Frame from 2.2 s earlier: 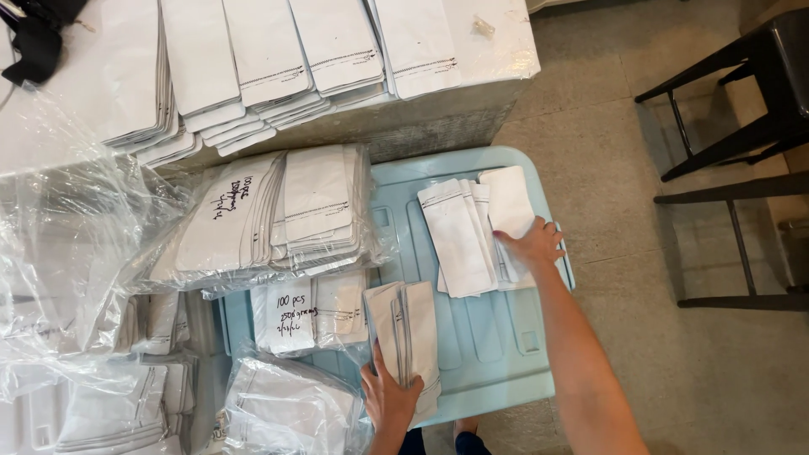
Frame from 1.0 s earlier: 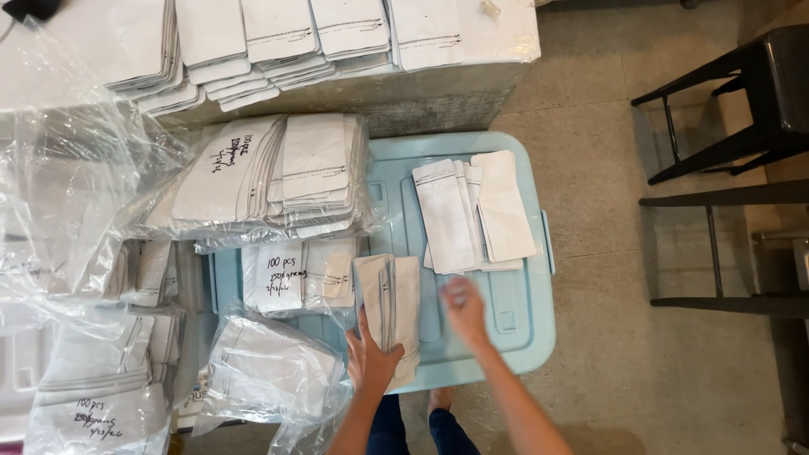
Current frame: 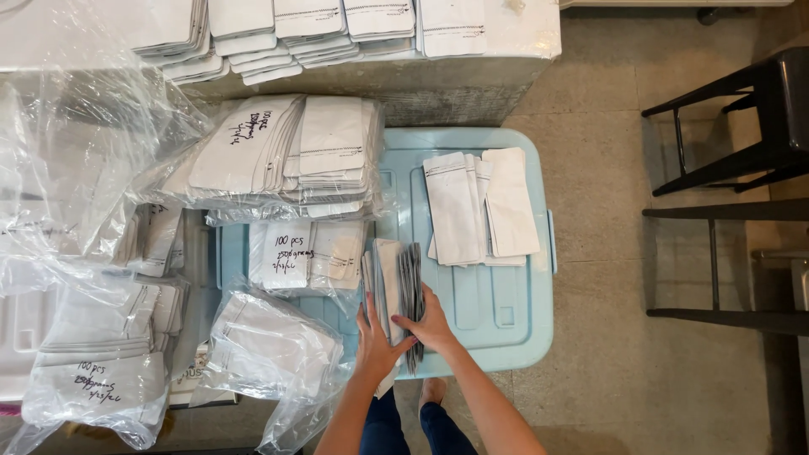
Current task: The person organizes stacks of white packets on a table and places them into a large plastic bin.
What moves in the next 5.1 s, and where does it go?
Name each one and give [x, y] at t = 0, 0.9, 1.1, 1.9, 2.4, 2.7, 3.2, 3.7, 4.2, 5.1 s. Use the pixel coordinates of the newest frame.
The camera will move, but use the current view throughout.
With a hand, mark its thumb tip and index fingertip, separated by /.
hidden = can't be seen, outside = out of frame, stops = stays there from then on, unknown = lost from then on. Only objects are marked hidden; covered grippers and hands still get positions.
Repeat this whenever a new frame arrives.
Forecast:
right hand: [393, 315]/[420, 280] [436, 301]/[439, 281] [430, 298]/[431, 272] [426, 297]/[428, 276] [428, 298]/[419, 285] [423, 298]/[421, 286] [411, 291]/[410, 287] [422, 292]/[414, 288] [413, 295]/[409, 287] [432, 301]/[420, 270]

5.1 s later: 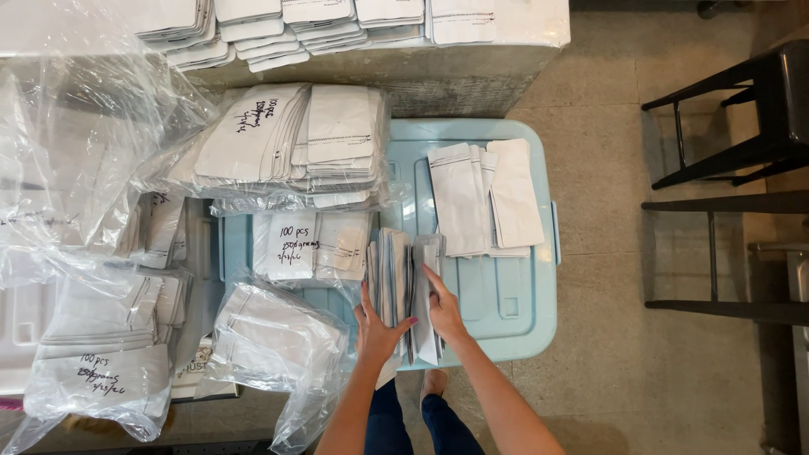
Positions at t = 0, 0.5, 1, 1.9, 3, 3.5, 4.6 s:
left hand: [415, 315]/[360, 283] [415, 315]/[360, 284] [414, 317]/[359, 284] [414, 316]/[360, 284] [409, 319]/[359, 286] [408, 317]/[360, 285] [400, 322]/[359, 289]
right hand: [435, 294]/[423, 263] [424, 289]/[422, 267] [409, 289]/[409, 284] [419, 288]/[417, 270] [399, 295]/[405, 285] [425, 295]/[414, 264] [412, 293]/[441, 276]

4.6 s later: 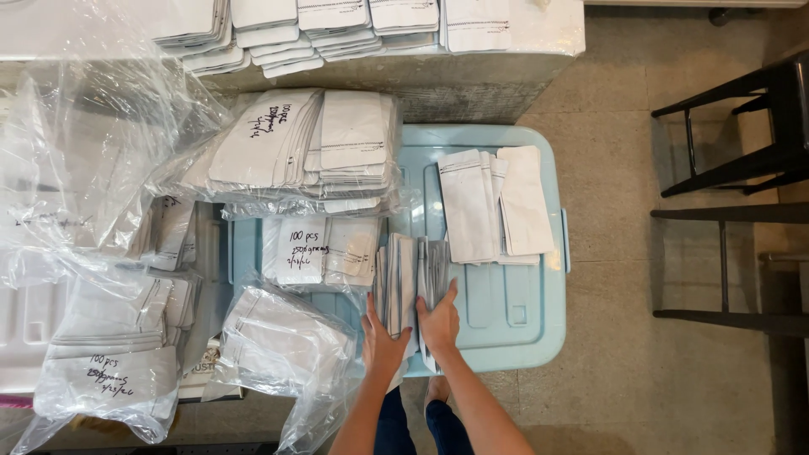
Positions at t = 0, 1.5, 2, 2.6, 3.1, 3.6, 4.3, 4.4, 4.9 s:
stack of white packets: [396, 300] [398, 292] [400, 318] [405, 335] [403, 335] stops
stack of white packets: [434, 300] [427, 210] stops
left hand: [408, 328]/[368, 294] [400, 331]/[367, 295] [406, 363]/[363, 327] [432, 368]/[379, 321] [425, 359]/[374, 321] stops
right hand: [421, 299]/[450, 282] [437, 209]/[453, 198] [407, 328]/[420, 308] [397, 348]/[420, 312] [421, 339]/[425, 319] [428, 336]/[428, 318] [419, 331]/[442, 312] [422, 330]/[442, 312] [424, 335]/[424, 321]

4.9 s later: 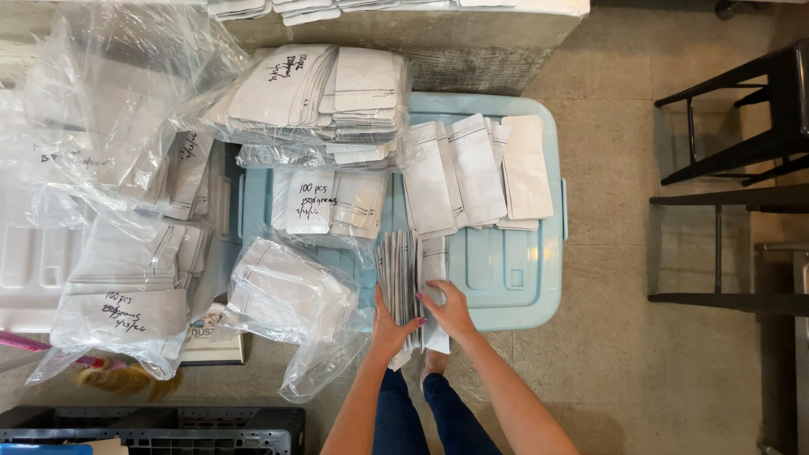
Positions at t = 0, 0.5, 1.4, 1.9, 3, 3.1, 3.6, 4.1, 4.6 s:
left hand: [426, 315]/[374, 280] [426, 316]/[374, 281] [423, 312]/[373, 280] [420, 310]/[372, 280] [422, 312]/[373, 282] [422, 312]/[373, 282] [409, 304]/[373, 283] stops
right hand: [422, 293]/[423, 281] [428, 291]/[420, 288] [436, 290]/[423, 274] [412, 291]/[421, 286] [413, 291]/[417, 279] [417, 291]/[418, 278] [434, 290]/[420, 276] [406, 294]/[418, 286] [434, 296]/[429, 256]

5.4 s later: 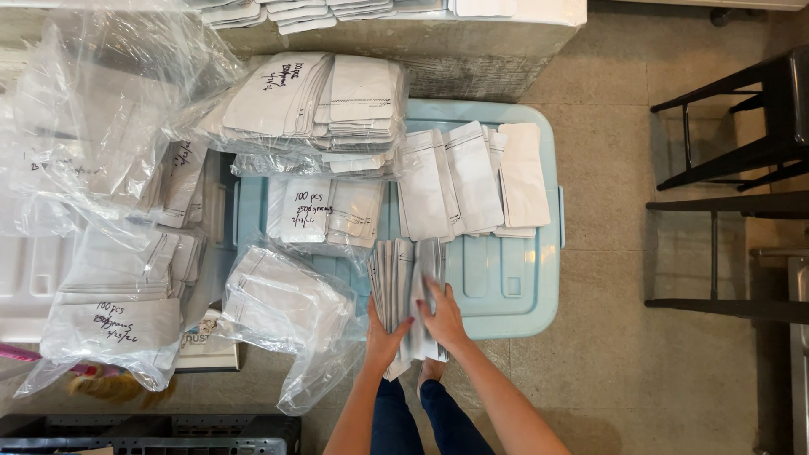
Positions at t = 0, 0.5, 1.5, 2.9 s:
left hand: [411, 314]/[370, 292] [401, 311]/[370, 293] [406, 308]/[373, 291] [383, 318]/[364, 290]
right hand: [420, 302]/[421, 279] [418, 297]/[417, 289] [401, 298]/[415, 292] [438, 295]/[450, 280]

